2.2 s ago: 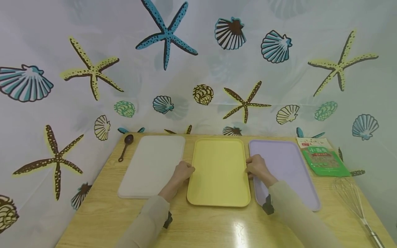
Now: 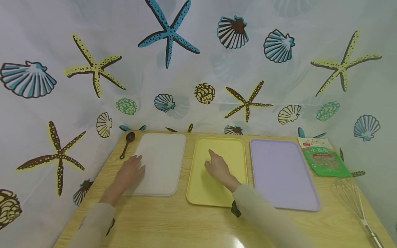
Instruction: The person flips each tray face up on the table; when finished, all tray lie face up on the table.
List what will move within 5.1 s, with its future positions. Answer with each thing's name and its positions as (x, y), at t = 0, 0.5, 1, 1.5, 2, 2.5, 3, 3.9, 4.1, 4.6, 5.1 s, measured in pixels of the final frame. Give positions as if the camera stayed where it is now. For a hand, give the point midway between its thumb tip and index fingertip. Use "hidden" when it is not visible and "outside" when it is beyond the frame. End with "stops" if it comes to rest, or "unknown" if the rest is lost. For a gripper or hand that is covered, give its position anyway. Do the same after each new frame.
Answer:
white tray: (155, 163) (155, 163) (155, 163) (155, 163) (155, 163) (155, 163) (155, 163) (157, 161) (156, 160) (156, 158) (157, 155)
left hand: (138, 157) (134, 158) (134, 160) (134, 161) (134, 160) (134, 160) (133, 161) (134, 174) (134, 178) (136, 180) (139, 180)
right hand: (197, 152) (181, 155) (169, 157) (167, 164) (166, 166) (170, 164) (169, 157) (167, 149) (167, 148) (165, 144) (160, 138)

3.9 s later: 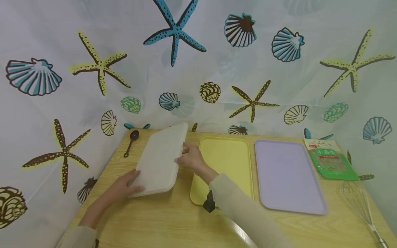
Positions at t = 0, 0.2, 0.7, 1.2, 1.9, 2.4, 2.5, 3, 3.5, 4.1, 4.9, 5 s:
white tray: (161, 160) (161, 159) (160, 157) (162, 154) (164, 157) (162, 159) (162, 159) (160, 159) (157, 159) (151, 160) (151, 166) (151, 166)
left hand: (138, 173) (138, 177) (139, 179) (143, 179) (147, 166) (147, 164) (146, 164) (145, 161) (137, 159) (118, 155) (115, 159) (117, 158)
right hand: (171, 148) (171, 147) (169, 143) (164, 137) (160, 133) (155, 134) (154, 134) (153, 133) (167, 140) (174, 163) stops

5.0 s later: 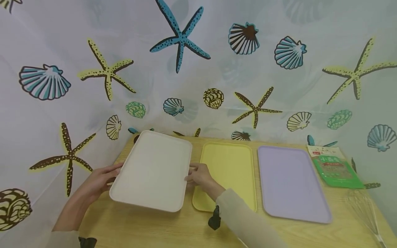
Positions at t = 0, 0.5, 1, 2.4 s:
left hand: (121, 161) (127, 163) (126, 163) (127, 167)

